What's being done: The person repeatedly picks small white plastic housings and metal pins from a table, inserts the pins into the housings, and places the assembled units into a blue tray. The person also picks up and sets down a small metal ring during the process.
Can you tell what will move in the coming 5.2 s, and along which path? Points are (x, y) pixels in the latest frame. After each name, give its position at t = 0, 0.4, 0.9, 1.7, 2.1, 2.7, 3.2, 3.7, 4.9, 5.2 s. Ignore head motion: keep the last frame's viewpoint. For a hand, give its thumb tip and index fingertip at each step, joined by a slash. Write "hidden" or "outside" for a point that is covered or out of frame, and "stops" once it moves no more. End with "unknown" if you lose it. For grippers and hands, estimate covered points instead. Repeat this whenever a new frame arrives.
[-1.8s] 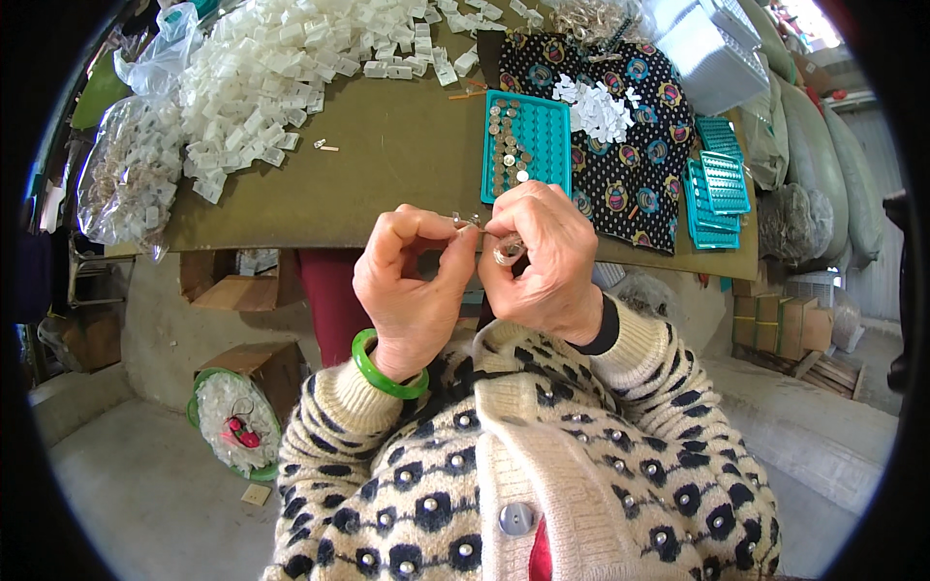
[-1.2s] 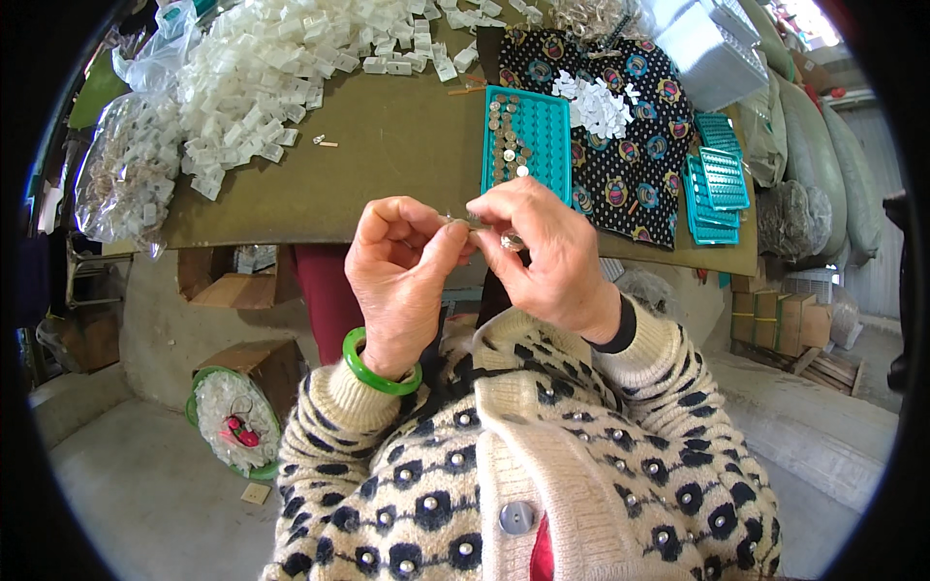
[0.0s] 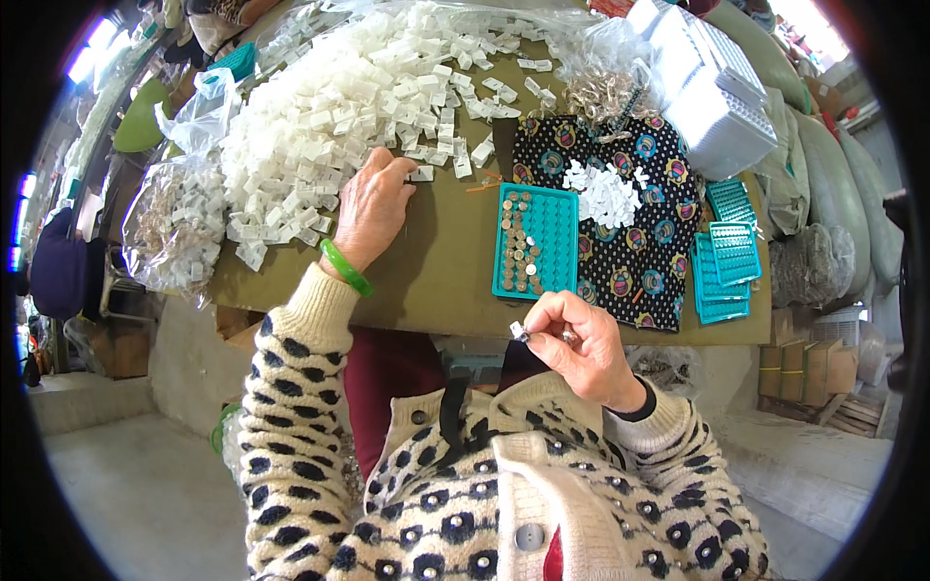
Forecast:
white hinged plastic housing: (418, 173) (413, 163) (471, 303) (468, 313) (463, 315) (451, 324) (480, 346) (467, 362) (462, 321) (455, 311)
coiled light wire with switch: (564, 336) (567, 318) (557, 335) (525, 345) (516, 339) (501, 329) hidden hidden (497, 354) (496, 356)
silver button cell: hidden hidden hidden hidden hidden hidden hidden hidden (521, 249) (507, 279)
left hand: (404, 186)/(408, 170) (402, 178)/(409, 165) (464, 329)/(468, 290) (481, 330)/(469, 308) (472, 321)/(463, 299) (459, 332)/(441, 291) (474, 364)/(480, 348) (467, 374)/(465, 354) (462, 343)/(466, 310) (462, 335)/(460, 297)
right hand: (530, 340)/(534, 334) (528, 316)/(529, 310) (514, 327)/(520, 321) (503, 337)/(501, 328) (499, 332)/(500, 326) (483, 329)/(484, 315) (531, 248)/(536, 249) (517, 243)/(521, 238) (529, 252)/(530, 251) (514, 283)/(518, 277)

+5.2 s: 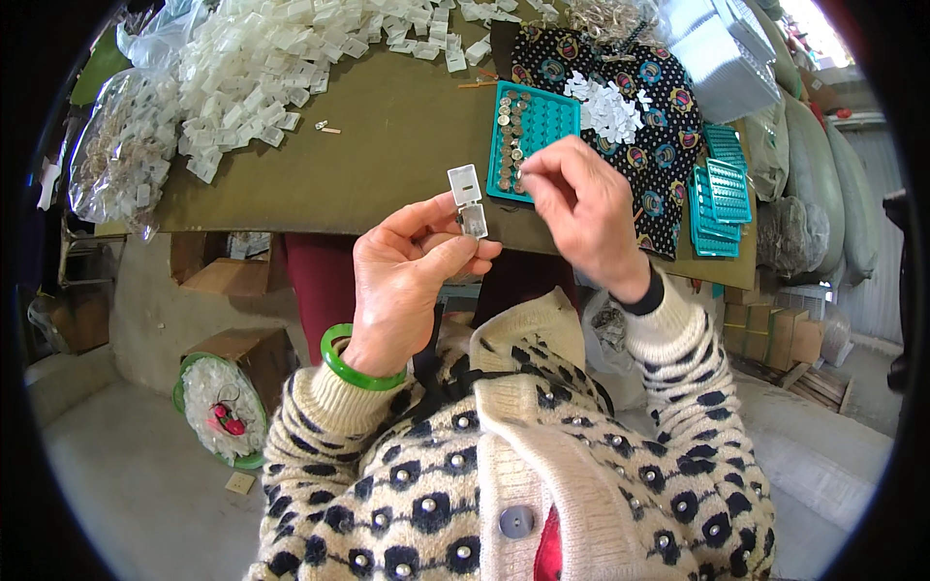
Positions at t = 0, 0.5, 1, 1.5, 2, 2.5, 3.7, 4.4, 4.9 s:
white hinged plastic housing: (468, 202) (490, 211) (491, 218) (479, 209) (487, 198) (500, 218) (506, 247) (498, 256) (503, 263)
coiled light wire with switch: (511, 263) (507, 269) (504, 275) (504, 256) (499, 266) (497, 284) (515, 299) (479, 300) (490, 289)
silver button cell: (523, 176) (495, 219) (494, 235) (483, 230) hidden hidden hidden hidden hidden
silver button cell: hidden hidden hidden (525, 155) (507, 205) (502, 237) (509, 255) hidden hidden
left hand: (470, 237)/(465, 195) (491, 248)/(485, 212) (487, 251)/(484, 225) (464, 220)/(476, 203) (469, 222)/(482, 191) (478, 243)/(483, 214) (487, 256)/(490, 233) (480, 246)/(479, 246) (501, 287)/(493, 257)
right hand: (530, 181)/(537, 174) (518, 244)/(512, 224) (516, 227)/(517, 219) (541, 166)/(537, 158) (517, 206)/(522, 195) (509, 236)/(515, 228) (521, 221)/(521, 217) (490, 268)/(494, 235) (593, 98)/(589, 92)

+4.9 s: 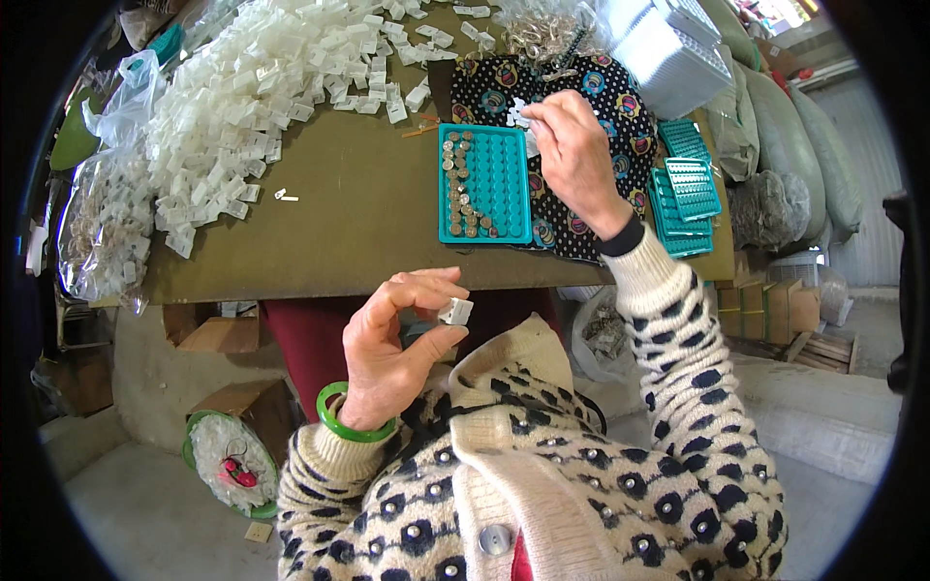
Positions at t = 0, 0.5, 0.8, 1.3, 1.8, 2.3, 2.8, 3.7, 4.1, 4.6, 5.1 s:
white hinged plastic housing: (456, 311) (436, 288) (436, 279) (438, 288) (442, 296) (445, 300) (446, 307) (439, 300) (403, 284) (374, 259) (345, 233)
white hinged plastic housing: (418, 94) (418, 94) (418, 94) (418, 94) (418, 94) (418, 94) (418, 94) (418, 94) (418, 103) (385, 156) (371, 205)
coiled light wire with switch: (446, 337) (455, 325) (448, 309) (466, 321) (464, 338) (459, 341) hidden hidden (434, 309) (414, 269) (395, 230)
small white plastic tab: hidden (507, 118) (510, 115) (467, 264) (450, 293) hidden hidden (442, 291) hidden hidden hidden
left hand: (459, 332)/(445, 307) (439, 302)/(438, 270) (426, 288)/(434, 250) (423, 286)/(436, 259) (414, 287)/(437, 267) (433, 293)/(443, 281) (431, 293)/(443, 282) (417, 289)/(437, 276) (392, 273)/(405, 259) (371, 186)/(366, 147) (380, 228)/(371, 194)
right hand: (533, 125)/(528, 120) (509, 123)/(512, 115) (512, 113)/(511, 112) (478, 260)/(469, 256) (463, 288)/(455, 283) (472, 303)/(460, 308) (462, 300)/(463, 295) (452, 268)/(454, 264) (436, 99)/(424, 93) (384, 156)/(387, 141) (471, 58)/(462, 54)

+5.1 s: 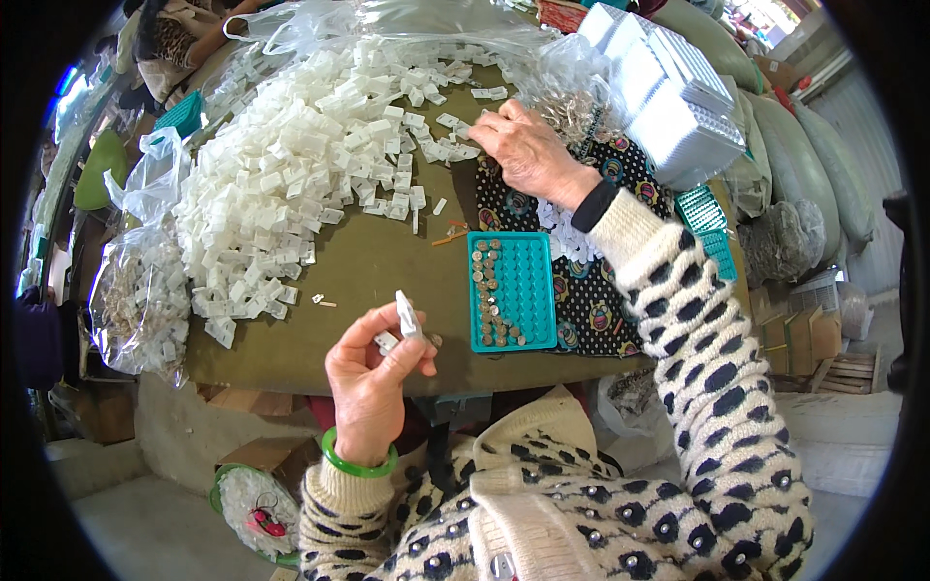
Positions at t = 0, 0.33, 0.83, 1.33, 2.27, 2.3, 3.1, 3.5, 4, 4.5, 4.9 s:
white hinged plastic housing: (387, 344) (400, 354) (387, 353) (374, 398) (348, 376) (339, 370) hidden hidden hidden hidden hidden
white hinged plastic housing: (408, 317) (404, 338) (380, 334) (380, 389) (351, 361) (344, 355) (345, 352) (331, 350) (321, 345) (322, 348) (263, 331)
coiled light wire with switch: (433, 341) (438, 347) (436, 352) (417, 370) hidden hidden hidden hidden hidden hidden (317, 342)
small switch with metal pins: hidden (501, 125) (475, 183) (466, 329) (450, 336) (441, 323) hidden hidden hidden hidden hidden
left hand: (418, 340)/(408, 307) (427, 352)/(417, 331) (411, 345)/(405, 326) (412, 380)/(385, 368) (384, 354)/(359, 351) (374, 348)/(350, 346) (369, 343)/(343, 334) (356, 347)/(326, 328) (336, 343)/(313, 324) (337, 353)/(314, 333) (286, 337)/(278, 316)
right hand: (493, 148)/(484, 144) (502, 118)/(503, 119) (472, 189)/(482, 184) (453, 339)/(450, 323) (466, 338)/(470, 344) (456, 325)/(461, 330) (145, 159)/(153, 148) (282, 209)/(292, 204) (534, 148)/(533, 150) (468, 78)/(468, 77) (457, 80)/(464, 81)

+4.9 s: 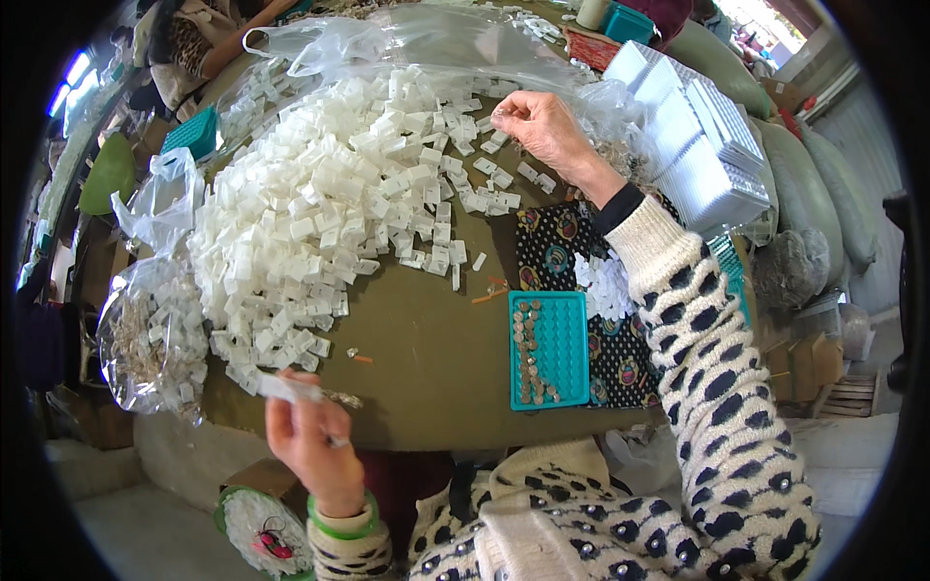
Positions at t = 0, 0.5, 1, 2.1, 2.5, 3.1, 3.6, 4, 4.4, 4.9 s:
white hinged plastic housing: (288, 388) (410, 390) (429, 429) (441, 456) (441, 445) (512, 433) (478, 417) (486, 431) (483, 431) (480, 424)
coiled light wire with switch: (344, 399) (473, 424) hidden (514, 485) (505, 478) (505, 471) stops
coiled light wire with switch: (501, 122) (504, 284) (521, 384) (498, 452) (493, 451) (518, 424) (516, 435) (510, 443) (496, 446) (521, 443)
left hand: (312, 394)/(302, 372) (436, 401)/(424, 378) (467, 416)/(443, 406) (472, 455)/(471, 452) (475, 447)/(475, 436) (512, 453)/(508, 416) (481, 450)/(477, 407) (490, 460)/(479, 427) (492, 455)/(480, 434) (489, 442)/(476, 427)
right hand: (490, 123)/(496, 122) (472, 276)/(482, 276) (489, 384)/(504, 376) (514, 444)/(512, 445) (510, 446)/(509, 445) (526, 428)/(520, 415) (525, 441)/(528, 433) (520, 443)/(521, 437) (518, 446)/(513, 443) (511, 447)/(509, 453)

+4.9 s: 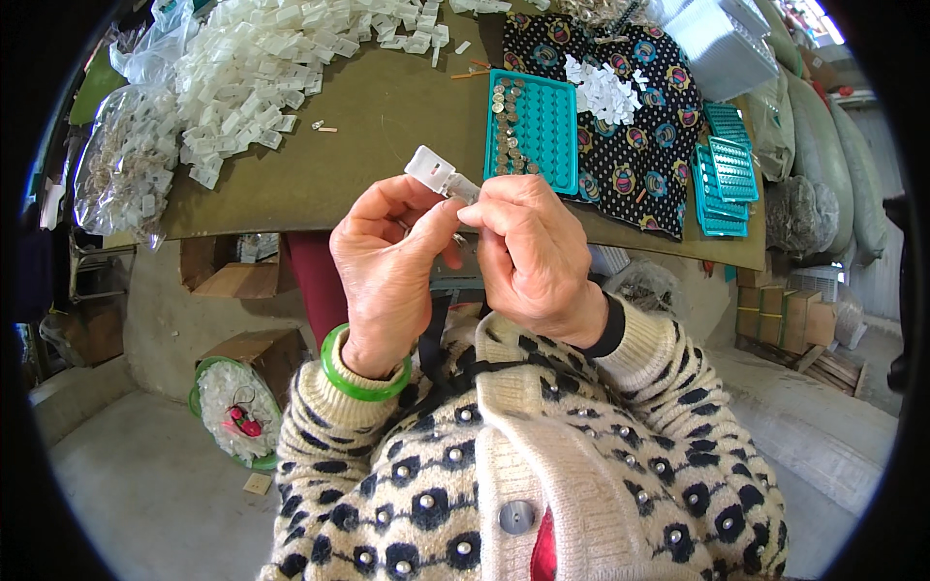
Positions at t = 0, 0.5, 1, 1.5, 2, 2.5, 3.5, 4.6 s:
white hinged plastic housing: hidden (420, 251) (412, 246) (394, 236) (407, 254) hidden hidden hidden
white hinged plastic housing: (442, 176) (432, 184) (418, 181) (416, 190) (407, 190) (457, 200) (441, 210) (450, 178)
coiled light wire with switch: (494, 208) (525, 211) (505, 218) (480, 232) (455, 245) (460, 255) (469, 274) (488, 243)
left hand: (453, 205)/(438, 186) (430, 197)/(432, 187) (422, 195)/(412, 163) (428, 202)/(397, 176) (409, 202)/(410, 173) (456, 239)/(455, 213) (451, 234)/(440, 208) (453, 212)/(455, 174)
right hand: (482, 227)/(476, 208) (477, 204)/(488, 195) (466, 216)/(470, 209) (471, 201)/(471, 201) (464, 219)/(463, 222) (457, 221)/(461, 212) (536, 95)/(538, 90) (532, 129)/(532, 124)

